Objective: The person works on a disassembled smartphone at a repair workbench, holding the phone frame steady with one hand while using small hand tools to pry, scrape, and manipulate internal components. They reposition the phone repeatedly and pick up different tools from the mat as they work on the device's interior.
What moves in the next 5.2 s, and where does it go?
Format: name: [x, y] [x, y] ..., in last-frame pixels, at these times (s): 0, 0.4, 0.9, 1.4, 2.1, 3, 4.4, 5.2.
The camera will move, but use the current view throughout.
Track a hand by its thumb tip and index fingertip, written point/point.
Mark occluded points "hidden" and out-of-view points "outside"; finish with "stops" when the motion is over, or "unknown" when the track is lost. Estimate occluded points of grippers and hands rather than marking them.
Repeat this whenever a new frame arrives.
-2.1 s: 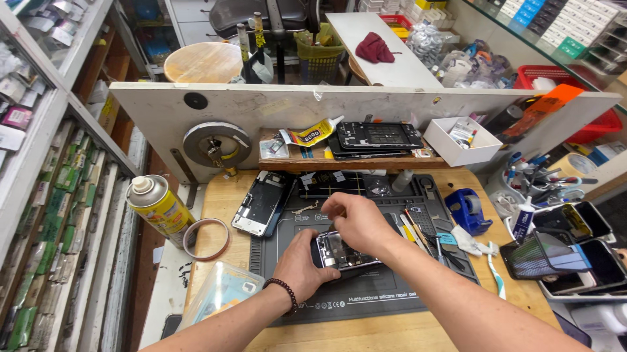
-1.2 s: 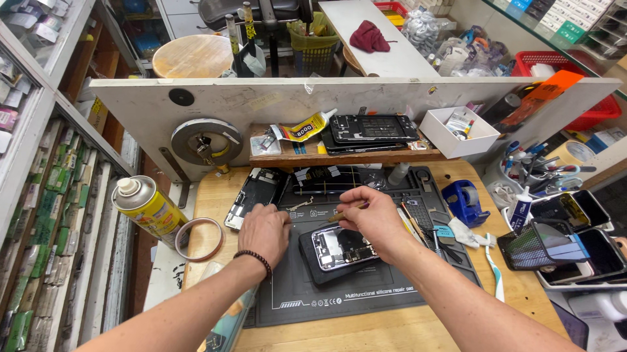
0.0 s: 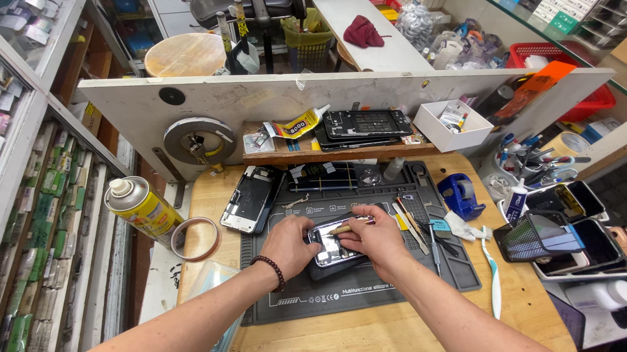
left hand: [319, 248]/[310, 227] [316, 243]/[312, 228] [314, 242]/[322, 231] [316, 237]/[319, 235] [315, 231]/[321, 228] [320, 252]/[315, 248] [326, 275]/[310, 228] [329, 274]/[311, 229]
right hand: [352, 219]/[352, 211] [354, 220]/[354, 214] [351, 221]/[350, 213] [349, 225]/[350, 214] [355, 224]/[355, 211] [359, 226]/[360, 214] [353, 225]/[353, 211] [366, 219]/[360, 207]

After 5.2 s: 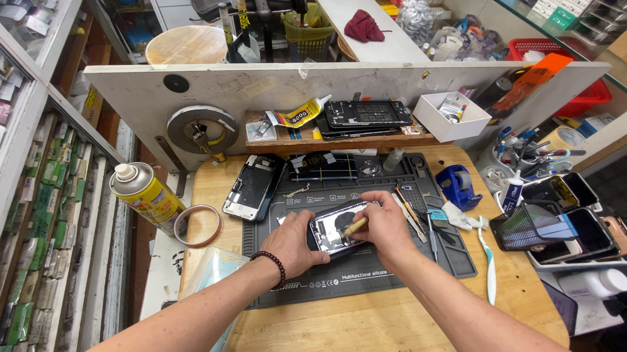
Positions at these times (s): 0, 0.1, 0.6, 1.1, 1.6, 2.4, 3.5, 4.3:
gold precision screwdriver: [357, 226] [361, 244] [359, 254] [359, 254] [357, 254] [369, 259] [380, 265] [387, 255]
left hand: [328, 262]/[311, 219] [329, 261]/[311, 219] [330, 261]/[311, 221] [330, 261]/[312, 219] [330, 262]/[312, 220] [321, 240]/[319, 212] [322, 228]/[335, 222] [272, 218]/[273, 209]
right hand: [365, 210]/[359, 199] [360, 216]/[351, 203] [349, 233]/[341, 217] [350, 231]/[341, 221] [348, 231]/[338, 223] [345, 224]/[335, 216] [354, 231]/[347, 223] [363, 218]/[356, 212]

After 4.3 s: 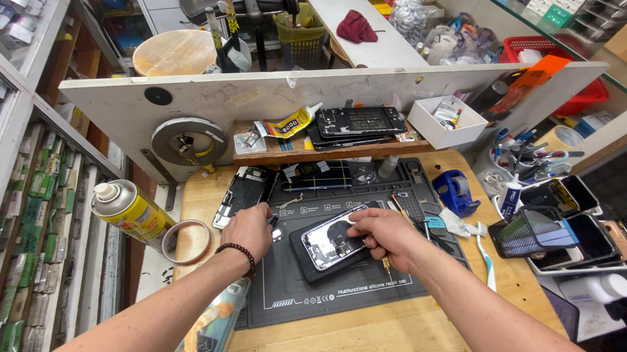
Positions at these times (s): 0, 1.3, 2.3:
opened smartphone frame: [336, 240] [346, 228] [345, 230]
gold precision screwdriver: [385, 263] [403, 212] [375, 224]
black support pad: [330, 250] [355, 236] [346, 239]
left hand: [266, 227]/[267, 217] [327, 265]/[309, 220] [329, 268]/[314, 215]
right hand: [359, 226]/[352, 219] [392, 211]/[393, 209] [387, 195]/[372, 210]

